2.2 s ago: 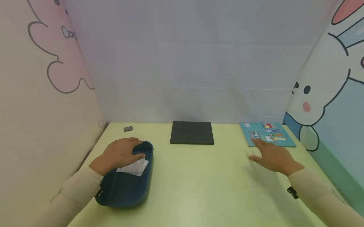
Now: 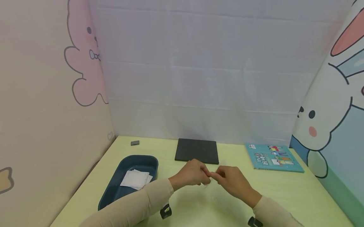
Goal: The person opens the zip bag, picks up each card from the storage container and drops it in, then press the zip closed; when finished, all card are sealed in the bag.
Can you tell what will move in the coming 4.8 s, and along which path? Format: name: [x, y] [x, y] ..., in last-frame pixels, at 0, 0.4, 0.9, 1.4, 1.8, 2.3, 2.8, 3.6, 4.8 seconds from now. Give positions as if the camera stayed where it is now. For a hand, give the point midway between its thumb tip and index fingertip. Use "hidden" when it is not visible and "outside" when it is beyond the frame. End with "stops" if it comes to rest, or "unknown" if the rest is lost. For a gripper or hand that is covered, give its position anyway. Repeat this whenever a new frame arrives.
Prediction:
clear plastic zip bag: [213, 184] [211, 170] [212, 172] [214, 178] [214, 178] [214, 174] [215, 179] [217, 184] [219, 180]
right hand: [210, 177] [209, 177] [211, 178] [211, 181] [210, 179] [212, 177] [218, 178] [219, 183] [226, 182]

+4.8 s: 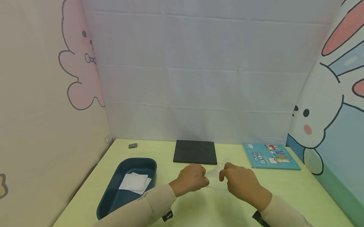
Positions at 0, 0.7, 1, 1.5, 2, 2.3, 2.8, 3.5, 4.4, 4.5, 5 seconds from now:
clear plastic zip bag: [218, 179] [221, 191] [214, 191] [215, 192] [215, 190] [215, 186] [217, 186] [226, 184] [230, 186] stops
left hand: [202, 182] [213, 177] [210, 175] [210, 177] [213, 177] [208, 176] [206, 179] [157, 163] [138, 181] [138, 181] [137, 184]
right hand: [225, 181] [217, 177] [218, 189] [209, 191] [206, 189] [213, 186] [214, 183] [221, 177] [228, 175] [227, 175] [225, 177]

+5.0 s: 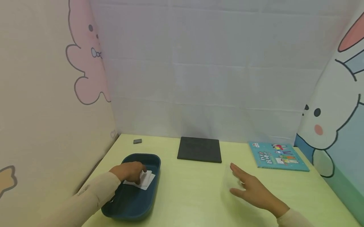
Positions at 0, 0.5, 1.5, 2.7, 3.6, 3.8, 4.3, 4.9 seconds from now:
white paper card: [139, 178] [139, 178] [139, 178] [144, 160] [180, 166] [187, 168] [208, 174] [220, 176]
left hand: [141, 179] [140, 180] [135, 181] [140, 163] [175, 167] [181, 168] [201, 174] [211, 177]

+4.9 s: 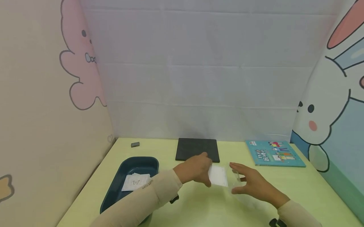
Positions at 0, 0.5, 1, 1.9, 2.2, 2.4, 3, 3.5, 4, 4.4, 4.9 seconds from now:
white paper card: [218, 176] [222, 178] [227, 181] [231, 184] [232, 186] [232, 187] [231, 187] [233, 188] stops
left hand: [209, 177] [212, 183] [220, 185] [219, 182] [219, 185] [217, 183] [215, 180] [174, 163] [147, 169] [142, 179] [136, 185]
right hand: [229, 176] [226, 177] [226, 175] [226, 176] [225, 181] [230, 185] [229, 182] [227, 177] stops

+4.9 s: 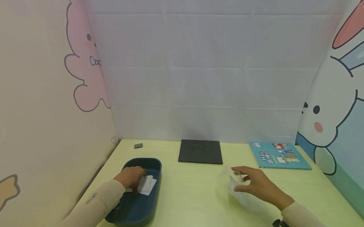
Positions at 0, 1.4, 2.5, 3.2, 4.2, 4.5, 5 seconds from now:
white paper card: [140, 184] [142, 172] [174, 165] [197, 170] [216, 182] [220, 185] [223, 184]
left hand: [139, 185] [138, 175] [173, 166] [196, 173] [212, 184] [215, 187] [216, 182]

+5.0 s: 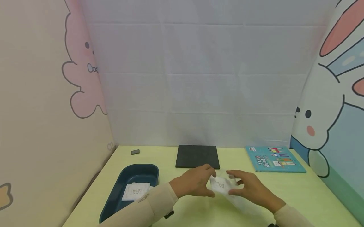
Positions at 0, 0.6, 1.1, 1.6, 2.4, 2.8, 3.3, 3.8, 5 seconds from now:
white paper card: [221, 185] [227, 186] [229, 189] [231, 190] stops
white paper card: [136, 192] [136, 192] [136, 192] [136, 192] [136, 192] [136, 192] [136, 192] [136, 192] [145, 189]
left hand: [214, 186] [215, 188] [216, 194] [202, 186] [164, 177] [152, 179] [146, 187] [141, 192] [138, 192]

